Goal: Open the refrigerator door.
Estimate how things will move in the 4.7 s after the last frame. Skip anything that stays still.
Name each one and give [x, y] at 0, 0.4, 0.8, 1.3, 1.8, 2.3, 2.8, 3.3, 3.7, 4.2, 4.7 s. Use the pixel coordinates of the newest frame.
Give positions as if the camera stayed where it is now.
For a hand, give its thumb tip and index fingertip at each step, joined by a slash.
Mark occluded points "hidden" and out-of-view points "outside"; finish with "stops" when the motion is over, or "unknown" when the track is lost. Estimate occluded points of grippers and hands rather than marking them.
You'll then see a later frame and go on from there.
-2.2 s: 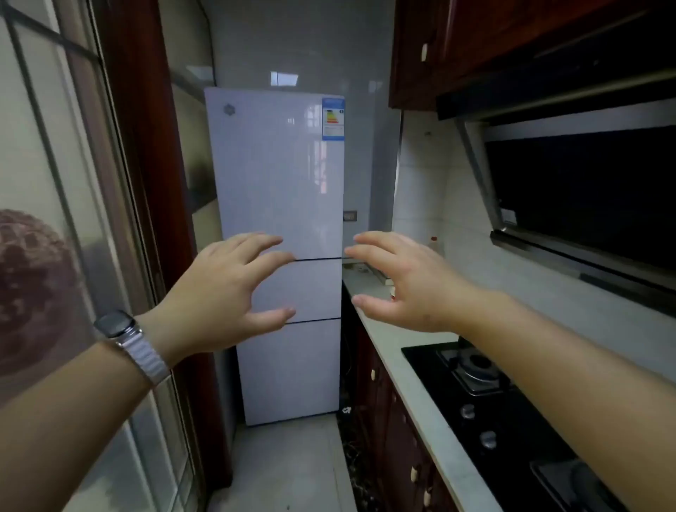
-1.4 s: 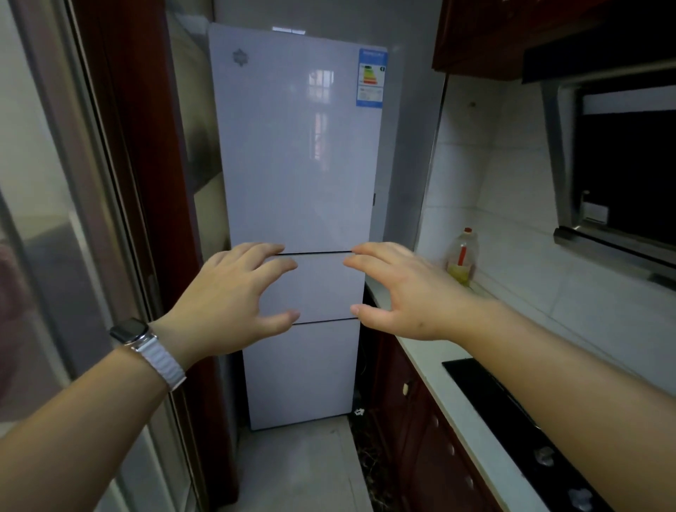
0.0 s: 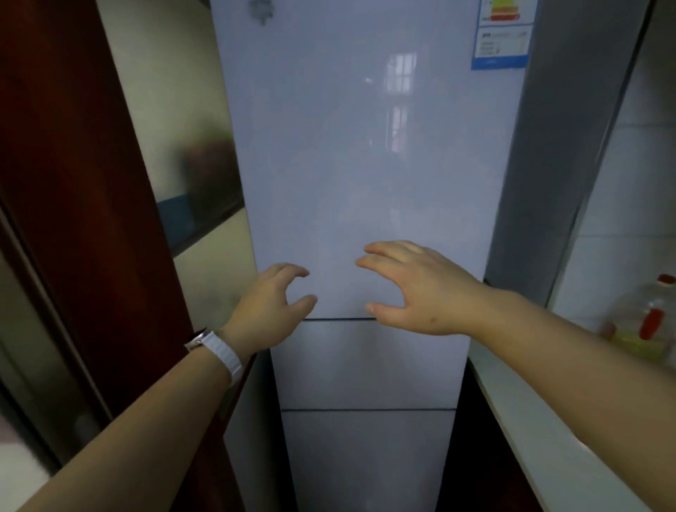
white upper refrigerator door: [372, 143] [372, 143] [369, 156] [370, 158] [377, 162] [378, 161] [393, 181] [431, 168] [486, 174] [542, 170] [543, 164]
left hand: [313, 295]/[306, 271] [269, 249]/[246, 243] [280, 229]/[250, 231] [274, 234]/[257, 237] [270, 246]/[252, 246] [274, 271]/[251, 274] [306, 338]/[287, 337] [458, 434]/[414, 384] [618, 486]/[640, 414] outside outside
right hand: [368, 306]/[358, 258] [315, 274]/[311, 239] [307, 263]/[301, 233] [308, 263]/[299, 233] [307, 271]/[301, 239] [301, 300]/[291, 259] [393, 396]/[372, 325] outside/[507, 415] outside outside outside

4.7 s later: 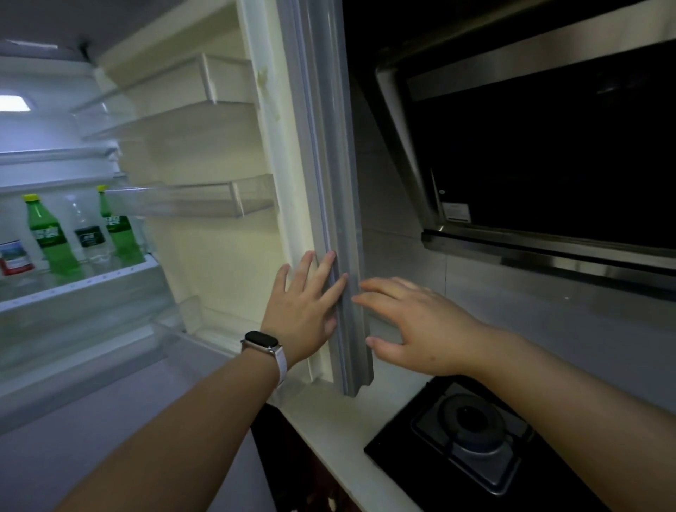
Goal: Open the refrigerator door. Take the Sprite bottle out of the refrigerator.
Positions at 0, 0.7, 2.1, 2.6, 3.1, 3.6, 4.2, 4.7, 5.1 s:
white upper refrigerator door: [227, 195] [252, 221] stops
green Sprite bottle with yellow cap: [119, 228] [119, 228] [119, 228] [119, 228] [117, 222] [115, 225] [88, 234] [59, 237] [53, 265]
left hand: [331, 316]/[339, 278] [114, 355]/[103, 327] [31, 299]/[19, 283] [48, 273]/[39, 257] [60, 259]/[54, 243] [59, 264]/[55, 249] [47, 270]/[40, 252] [34, 284]/[23, 258] [10, 287]/[6, 263]
right hand: [365, 337]/[348, 292] [182, 349]/[165, 310] [75, 283]/[78, 266] [91, 254]/[110, 238] [105, 244]/[128, 230] [104, 243]/[120, 230] [72, 251]/[93, 235] [42, 262]/[65, 240] [30, 293]/[58, 269]

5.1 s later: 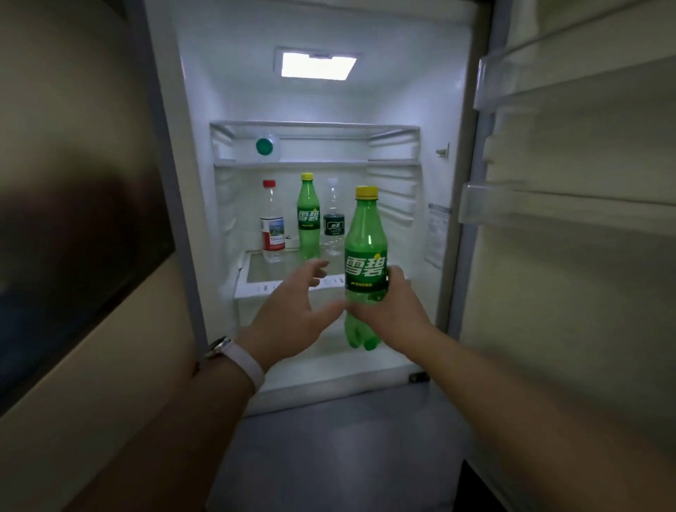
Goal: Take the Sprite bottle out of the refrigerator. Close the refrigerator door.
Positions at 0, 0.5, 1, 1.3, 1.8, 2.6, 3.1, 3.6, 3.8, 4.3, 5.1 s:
white upper refrigerator door: [576, 227] [576, 227] [576, 227] [576, 227] [576, 227] outside outside [631, 279] [594, 267] [509, 245] [393, 247]
green Sprite bottle with yellow cap: [365, 270] [421, 312] [575, 373] outside hidden hidden hidden hidden hidden hidden outside
left hand: [348, 301]/[331, 259] [445, 339]/[407, 287] [625, 409]/[524, 318] outside/[674, 421] unknown
right hand: [343, 303]/[368, 276] [398, 368]/[421, 313] [592, 458]/[595, 368] outside unknown

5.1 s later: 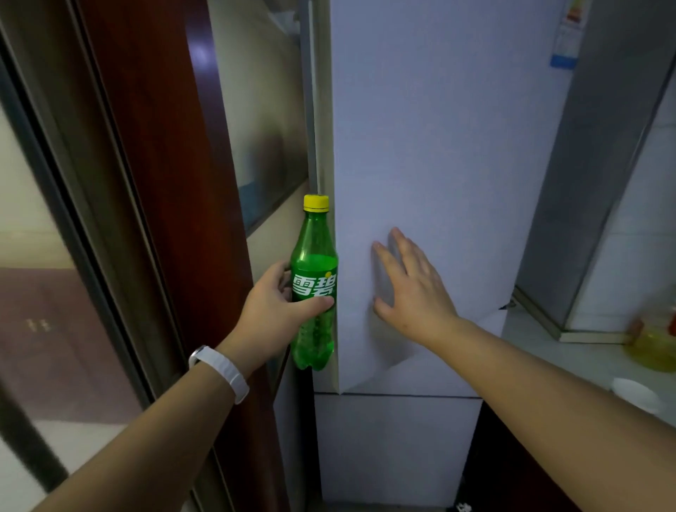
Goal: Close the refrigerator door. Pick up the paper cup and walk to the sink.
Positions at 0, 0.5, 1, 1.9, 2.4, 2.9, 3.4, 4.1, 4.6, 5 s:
white upper refrigerator door: [438, 169] [421, 168] [413, 169] [418, 168] [483, 297] stops
green Sprite bottle with yellow cap: [315, 285] [322, 246] [329, 233] [340, 234] [382, 239] [487, 268] [565, 298] [599, 346] [587, 359] [586, 360]
left hand: [330, 301]/[313, 266] [336, 260]/[319, 234] [342, 246]/[327, 222] [355, 244]/[333, 225] [392, 251]/[380, 230] [497, 284]/[489, 258] [579, 315]/[567, 288] [608, 362]/[594, 337] [595, 374]/[583, 350] [594, 377]/[582, 352]
right hand: [375, 298]/[379, 240] [371, 267]/[364, 230] [371, 249]/[361, 220] [371, 235]/[361, 218] [418, 247]/[420, 221] [546, 301]/[566, 276] [634, 364]/[665, 347] [637, 396]/[675, 394] [611, 403]/[655, 403] [615, 404]/[652, 402]

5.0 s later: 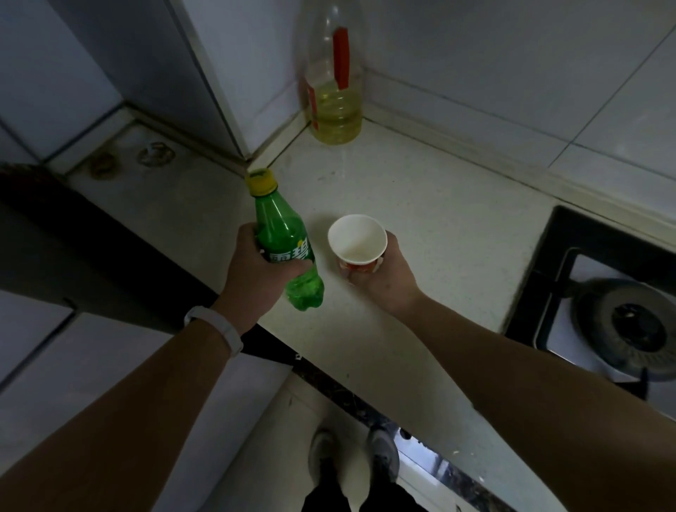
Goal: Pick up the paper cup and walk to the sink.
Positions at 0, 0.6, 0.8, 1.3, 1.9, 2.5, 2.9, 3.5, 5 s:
green Sprite bottle with yellow cap: [285, 243] [293, 199] [315, 193] [595, 267] hidden hidden hidden hidden hidden
red paper cup: [358, 246] [406, 212] [441, 216] outside hidden hidden hidden hidden hidden
left hand: [308, 265]/[275, 230] [322, 232]/[286, 180] [346, 238]/[312, 164] [614, 347]/[627, 216] unknown
right hand: [345, 270]/[371, 232] [386, 250]/[427, 196] [417, 265]/[478, 199] [657, 450]/outside unknown

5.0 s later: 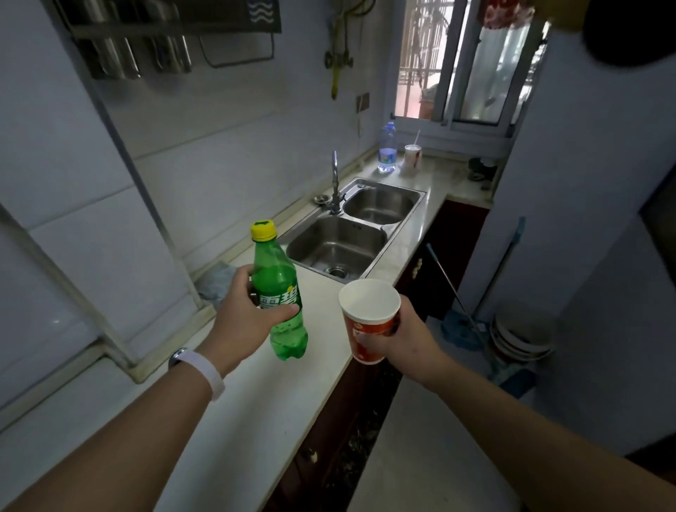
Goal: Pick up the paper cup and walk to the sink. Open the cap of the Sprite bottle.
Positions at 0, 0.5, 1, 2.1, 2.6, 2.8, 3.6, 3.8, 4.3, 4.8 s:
green Sprite bottle with yellow cap: [278, 292] [205, 250] [176, 262] [150, 367] [149, 366] [140, 352] [149, 304] [151, 311] [156, 326] [144, 325]
red paper cup: [370, 320] [283, 253] [245, 244] [213, 339] [218, 342] stops
left hand: [297, 308]/[270, 269] [227, 261]/[194, 232] [199, 269]/[157, 249] [178, 366]/[129, 364] [176, 366]/[127, 362] [168, 352]/[120, 343] [179, 304]/[128, 284] [182, 309]/[130, 288] [184, 327]/[145, 305] [176, 322]/[134, 299]
right hand: [357, 340]/[378, 294] [276, 274]/[290, 233] [247, 266]/[243, 233] [222, 360]/[209, 332] [240, 361]/[221, 334] [243, 329]/[231, 307] [131, 235]/[128, 236] [125, 252]/[135, 247] [135, 274]/[126, 268] [108, 271]/[129, 264]

